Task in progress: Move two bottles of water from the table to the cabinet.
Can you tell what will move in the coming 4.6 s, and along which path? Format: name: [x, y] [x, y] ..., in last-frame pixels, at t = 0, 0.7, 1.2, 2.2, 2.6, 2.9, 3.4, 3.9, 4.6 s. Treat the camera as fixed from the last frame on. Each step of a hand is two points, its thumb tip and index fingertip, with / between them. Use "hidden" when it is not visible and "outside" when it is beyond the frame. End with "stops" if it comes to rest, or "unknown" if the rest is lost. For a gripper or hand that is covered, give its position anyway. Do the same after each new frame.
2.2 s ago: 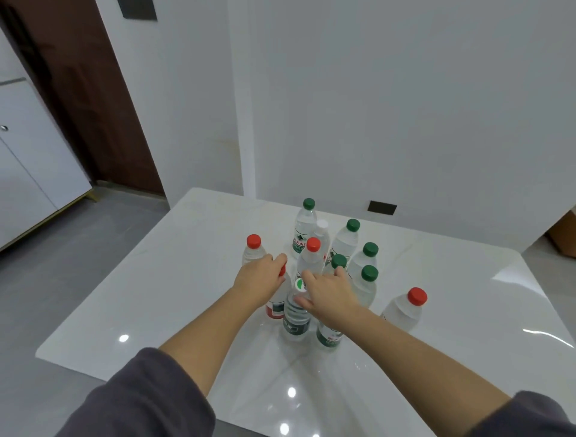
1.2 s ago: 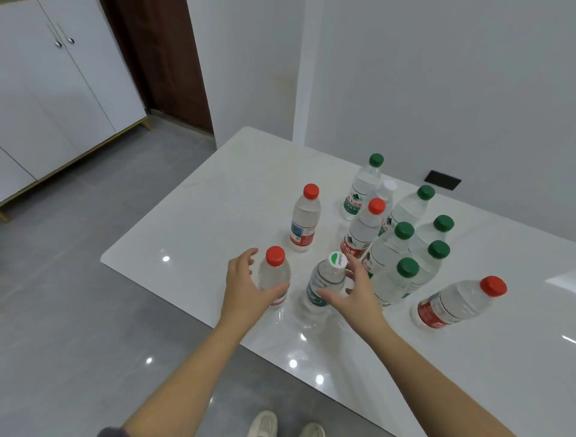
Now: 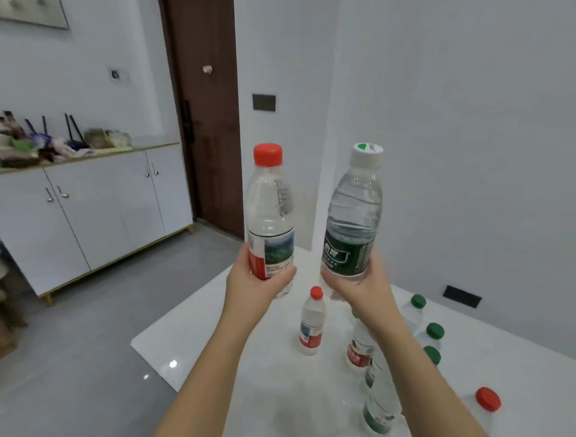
red-capped water bottle: [270, 221] [193, 178] outside outside outside outside [3, 126] [60, 120] [117, 112]
white-capped water bottle with dark green label: [353, 221] [328, 174] [155, 168] [48, 153] [50, 132] [51, 131] [55, 124] [99, 120] [150, 112]
left hand: [294, 270]/[271, 240] [244, 248]/[213, 212] [63, 250]/[9, 227] outside [6, 172]/outside [14, 161]/outside [30, 152]/[19, 142] [79, 141]/[70, 133] [131, 130]/[122, 123]
right hand: [319, 272]/[341, 236] [291, 241]/[316, 201] [139, 237]/[164, 199] [39, 197]/[64, 172] [41, 167]/[64, 150] [46, 161]/[65, 145] [50, 149]/[72, 139] [95, 141]/[109, 133] [149, 131]/[153, 123]

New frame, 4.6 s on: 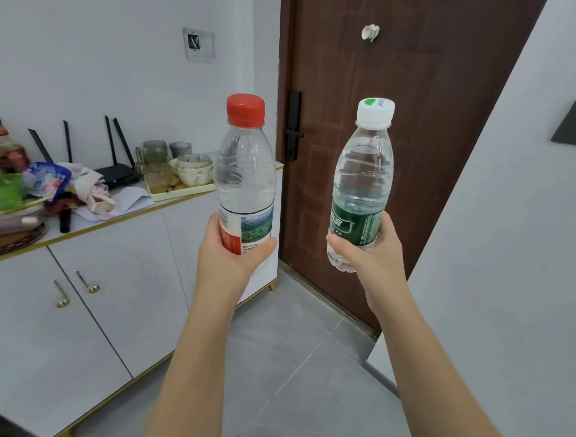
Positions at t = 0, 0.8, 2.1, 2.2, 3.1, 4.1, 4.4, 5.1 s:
red-capped water bottle: [245, 182] [253, 122] [249, 132] [247, 132] [241, 134] [232, 127] stops
white-capped water bottle with dark green label: [361, 186] [312, 135] [270, 138] [266, 138] [254, 139] [241, 129] stops
left hand: [276, 242]/[248, 213] [269, 152]/[253, 139] [257, 148]/[247, 142] [255, 148]/[244, 142] [249, 153]/[240, 146] [238, 144]/[230, 142] [238, 143]/[229, 142] [237, 145]/[224, 140]
right hand: [330, 242]/[350, 214] [292, 155]/[306, 141] [264, 148]/[269, 137] [260, 148]/[265, 137] [254, 153]/[259, 143] [243, 142]/[248, 141] stops

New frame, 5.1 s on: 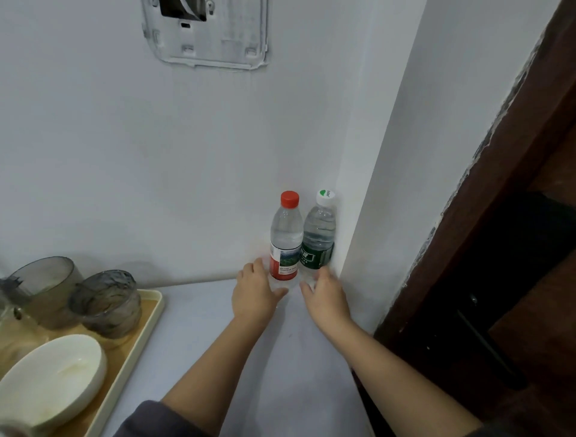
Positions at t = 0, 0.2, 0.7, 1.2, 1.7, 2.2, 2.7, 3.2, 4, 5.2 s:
left hand: [287, 286]/[262, 261] [272, 316]/[237, 279] outside unknown
right hand: [302, 280]/[316, 275] [296, 307]/[310, 281] outside unknown

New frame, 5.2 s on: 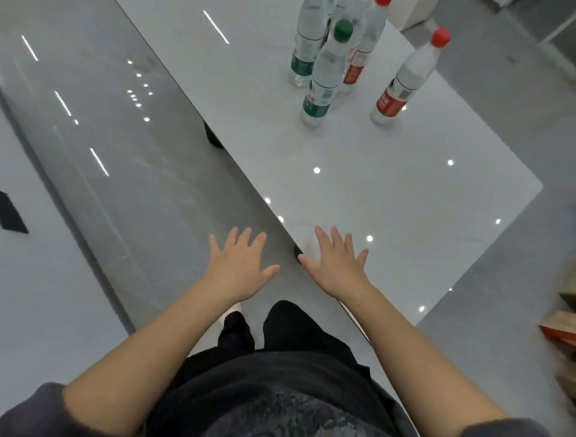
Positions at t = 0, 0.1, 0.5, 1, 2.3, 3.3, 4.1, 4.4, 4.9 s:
green-capped water bottle: [325, 77] [325, 77] [325, 77] [325, 77] [306, 121] outside hidden hidden hidden
green-capped water bottle: [308, 41] [308, 41] [308, 41] [308, 41] [297, 59] [299, 312] hidden hidden hidden
left hand: [278, 260]/[262, 225] [277, 245]/[265, 211] [270, 169]/[270, 145] [272, 95]/[274, 77] [286, 73]/[299, 63] [233, 309]/[283, 312] unknown
right hand: [301, 252]/[319, 224] [301, 238]/[321, 213] [307, 172]/[331, 162] [297, 99]/[335, 92] [286, 106]/[303, 129] [189, 383]/outside unknown

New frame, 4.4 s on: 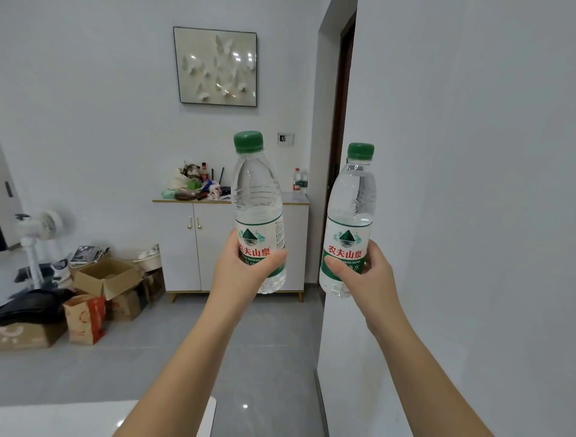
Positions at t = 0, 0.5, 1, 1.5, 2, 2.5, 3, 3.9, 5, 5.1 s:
green-capped water bottle: [348, 221] [329, 197] [323, 173] [310, 168] [290, 157] [289, 160] [296, 157] [294, 163] [291, 177] [291, 177]
green-capped water bottle: [258, 214] [266, 189] [277, 167] [277, 166] [266, 156] [266, 160] [276, 156] [281, 164] [282, 178] [282, 178]
left hand: [284, 253]/[267, 228] [286, 225]/[271, 206] [291, 191]/[279, 178] [288, 185]/[278, 176] [274, 171]/[267, 163] [274, 173]/[267, 167] [281, 168]/[276, 163] [285, 176]/[282, 172] [285, 192]/[281, 187] [285, 193]/[282, 187]
right hand: [327, 260]/[343, 238] [311, 230]/[326, 211] [311, 196]/[322, 183] [301, 186]/[311, 176] [284, 173]/[291, 165] [284, 175]/[291, 168] [291, 169]/[296, 163] [292, 175]/[297, 170] [289, 192]/[292, 188] [289, 193]/[292, 188]

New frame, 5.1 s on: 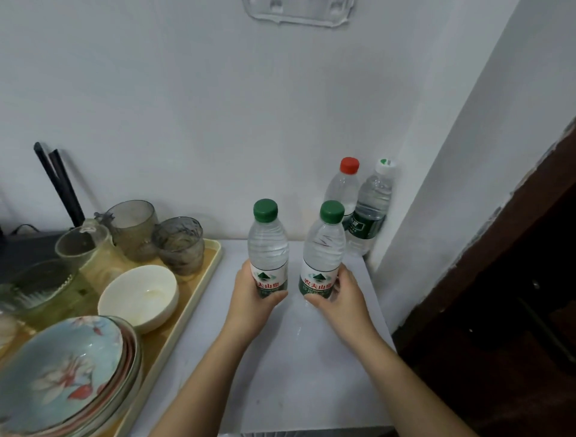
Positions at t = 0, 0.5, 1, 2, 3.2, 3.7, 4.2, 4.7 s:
green-capped water bottle: [323, 251] [314, 214] [308, 198] [311, 207] hidden hidden hidden hidden
green-capped water bottle: [268, 250] [277, 214] [274, 198] [277, 208] hidden hidden hidden hidden
left hand: [284, 294]/[272, 265] [292, 257]/[273, 237] [285, 240]/[267, 226] [260, 388]/[203, 357] unknown
right hand: [304, 296]/[320, 263] [303, 257]/[321, 246] [301, 243]/[311, 248] [266, 358]/[257, 309] unknown

